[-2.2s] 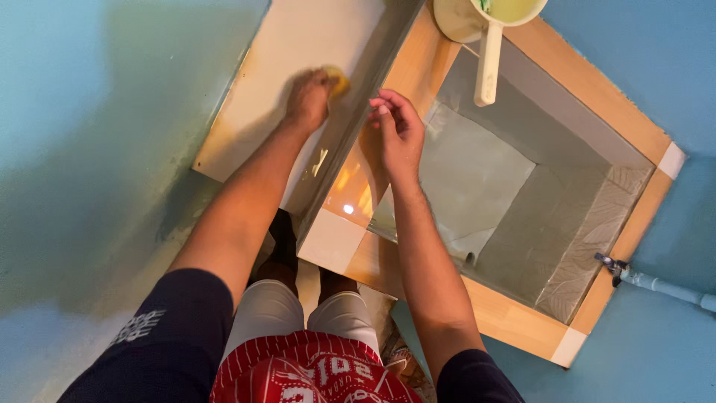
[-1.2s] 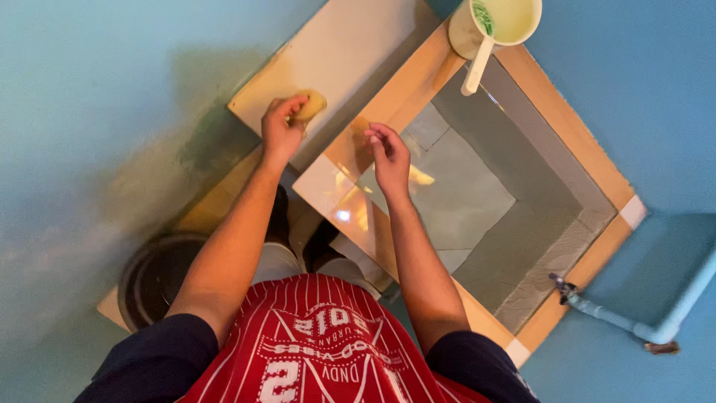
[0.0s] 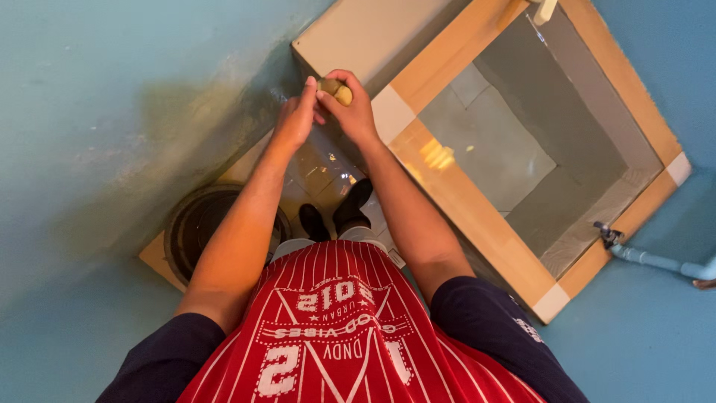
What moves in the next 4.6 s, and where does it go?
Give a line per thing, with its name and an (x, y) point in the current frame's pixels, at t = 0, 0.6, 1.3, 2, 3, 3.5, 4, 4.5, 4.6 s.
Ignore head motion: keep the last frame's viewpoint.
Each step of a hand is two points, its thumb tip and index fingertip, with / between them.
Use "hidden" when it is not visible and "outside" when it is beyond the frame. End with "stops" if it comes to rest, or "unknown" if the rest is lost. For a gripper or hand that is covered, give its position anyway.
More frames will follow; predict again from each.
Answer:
yellow sponge: (337, 92) (335, 84) (334, 76) (336, 65) (385, 8) outside (301, 60) (393, 24) (387, 28)
left hand: (310, 82)/(323, 112) (274, 83)/(295, 93) (303, 93)/(305, 82) (327, 81)/(313, 71) (337, 59)/(333, 43) (314, 68)/(311, 56) (308, 68)/(308, 58) (310, 85)/(311, 73) (310, 85)/(311, 72)
right hand: (321, 94)/(328, 80) (332, 92)/(335, 86) (324, 83)/(329, 65) (366, 82)/(375, 72) (384, 24)/(391, 13) (382, 15)/outside (313, 80)/(308, 63) (391, 28)/(407, 18) (383, 38)/(397, 30)

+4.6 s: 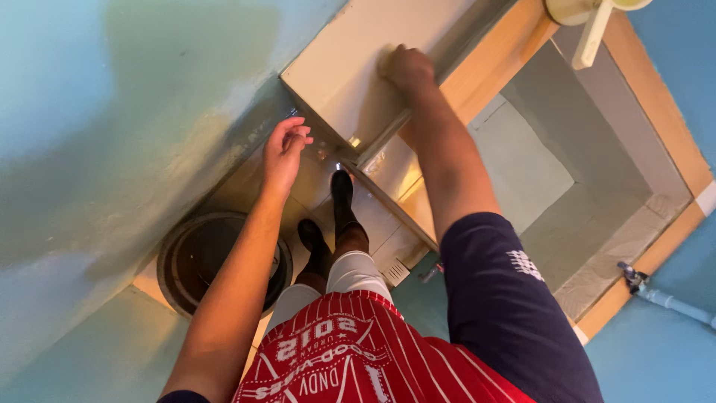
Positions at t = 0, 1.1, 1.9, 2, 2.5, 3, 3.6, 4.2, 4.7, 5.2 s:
yellow sponge: (386, 60) (391, 48) (320, 132) (342, 137) (365, 177) (335, 144) (429, 62) (442, 68) (441, 92) (381, 108)
cream plastic water dipper: (591, 6) (591, 6) (591, 6) (591, 6) (591, 6) (591, 6) (591, 6) (633, 19) (535, 113) (507, 125)
left hand: (299, 135)/(300, 121) (319, 126)/(319, 117) (316, 129)/(314, 109) (333, 139)/(336, 117) (361, 171)/(353, 163) (347, 141)/(328, 118) (435, 63)/(427, 48) (440, 57)/(437, 53) (438, 79)/(434, 73) (372, 97)/(371, 87)
right hand: (381, 71)/(397, 62) (404, 56)/(404, 50) (331, 140)/(326, 126) (352, 139)/(347, 125) (382, 150)/(375, 158) (377, 164)/(366, 144) (574, 55)/(570, 54) (553, 68)/(548, 65) (505, 156)/(503, 150) (486, 174)/(480, 162)

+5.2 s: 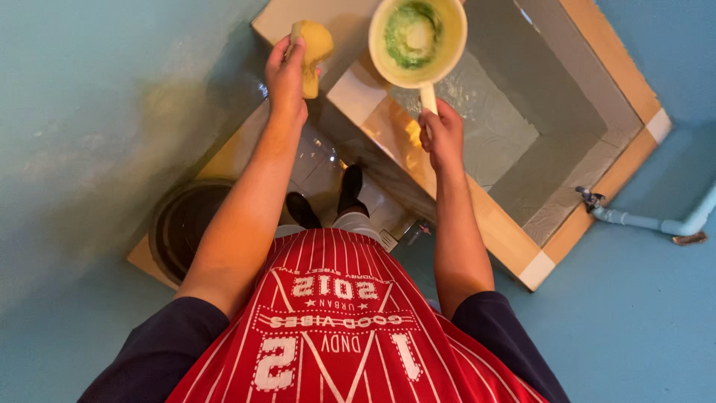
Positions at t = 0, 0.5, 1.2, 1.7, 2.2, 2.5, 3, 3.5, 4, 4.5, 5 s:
yellow sponge: (312, 52) (295, 73) (300, 90) (298, 89) (284, 77) (272, 84) (260, 93) (283, 78) (259, 110) (250, 90) (241, 72)
cream plastic water dipper: (417, 37) (326, 32) (304, 49) (307, 48) (329, 27) (314, 12) (271, 8) (278, 16) (287, 17) outside outside
left hand: (298, 38)/(299, 30) (286, 61)/(287, 52) (294, 70)/(294, 58) (288, 65)/(290, 62) (272, 65)/(273, 56) (261, 74)/(262, 67) (250, 82)/(250, 77) (273, 54)/(271, 48) (265, 99)/(259, 89) (255, 67)/(257, 66) (248, 65)/(250, 77)
right hand: (425, 111)/(420, 101) (369, 94)/(371, 72) (359, 97)/(362, 74) (358, 93)/(362, 69) (356, 73)/(344, 83) (315, 77)/(320, 75) (276, 65)/(280, 66) (306, 72)/(316, 68) (280, 70)/(282, 71) (277, 78)/(279, 60) (287, 80)/(293, 63)

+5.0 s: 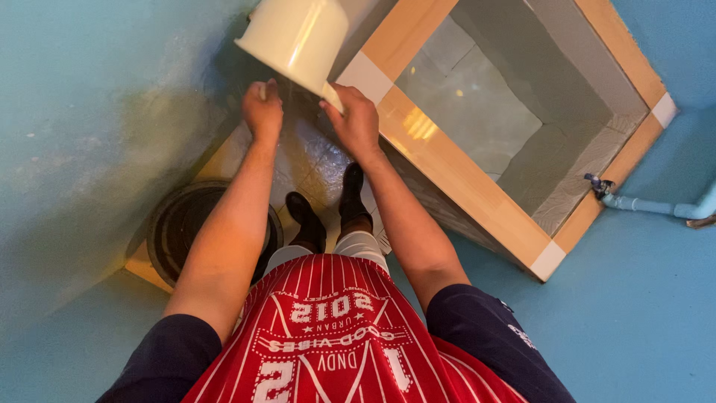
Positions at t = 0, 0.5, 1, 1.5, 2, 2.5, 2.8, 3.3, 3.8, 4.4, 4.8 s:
yellow sponge: (264, 91) (274, 85) (286, 79) (300, 71) (297, 90) (294, 110) (292, 121) (319, 109) (362, 116) (353, 133) (335, 148)
cream plastic water dipper: (294, 39) (331, 32) outside outside (464, 4) (464, 4) (464, 4) (459, 14) (528, 37) (487, 34) (428, 80)
left hand: (271, 84)/(273, 95) (278, 78)/(278, 100) (280, 66)/(283, 84) (300, 43)/(300, 48) (289, 50)/(296, 69) (286, 79)/(294, 102) (290, 90)/(295, 102) (320, 84)/(323, 87) (363, 94)/(365, 95) (350, 108)/(352, 106) (329, 127)/(329, 128)
right hand: (322, 101)/(327, 84) (336, 88)/(337, 89) (416, 38)/(404, 46) (433, 4)/outside (433, 40)/(418, 37) (319, 115)/(312, 109) (384, 85)/(376, 77) (436, 28)/(423, 23) (476, 77)/(482, 82) (466, 100)/(457, 95) (436, 136)/(429, 126)

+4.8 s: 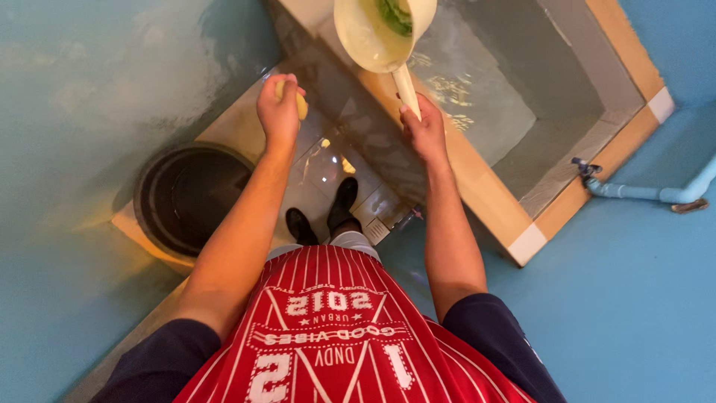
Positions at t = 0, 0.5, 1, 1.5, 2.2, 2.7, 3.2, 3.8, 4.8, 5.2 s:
yellow sponge: (296, 102) (272, 114) (266, 118) (267, 109) (269, 98) (271, 92) (281, 90) (320, 121) (418, 250) (471, 285)
cream plastic water dipper: (384, 25) (343, 52) (359, 41) (392, 19) outside outside outside hidden hidden hidden
left hand: (292, 77)/(293, 80) (264, 89)/(268, 92) (258, 93)/(263, 94) (267, 82)/(273, 108) (265, 74)/(269, 84) (269, 69)/(271, 73) (270, 66)/(281, 69) (303, 116)/(306, 83) (373, 265)/(381, 249) (365, 265)/(373, 253)
right hand: (402, 108)/(397, 97) (378, 129)/(383, 108) (378, 109)/(386, 97) (407, 71)/(392, 67) outside outside (396, 23)/(377, 21) (317, 148)/(333, 122) (422, 244)/(438, 239) (476, 284)/(490, 281)

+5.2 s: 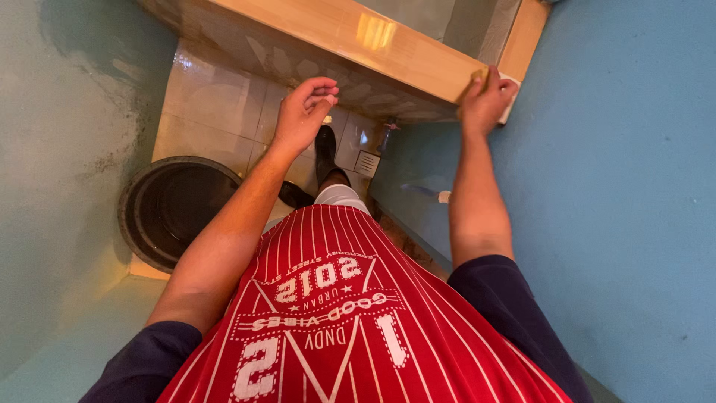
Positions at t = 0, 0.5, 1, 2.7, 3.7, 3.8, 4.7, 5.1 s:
yellow sponge: (474, 85) (302, 1) outside hidden (390, 46) (349, 32) (483, 60) (478, 70)
left hand: (330, 101)/(333, 85) (234, 76)/(233, 62) (250, 74)/(251, 60) (163, 86)/(161, 72) (287, 89)/(288, 77) (278, 93)/(280, 80) (398, 93)/(408, 82) (391, 89)/(401, 78)
right hand: (478, 79)/(492, 67) (303, 6)/outside outside outside (396, 49)/(400, 30) (359, 35)/(361, 11) (480, 75)/(497, 52) (479, 85)/(494, 64)

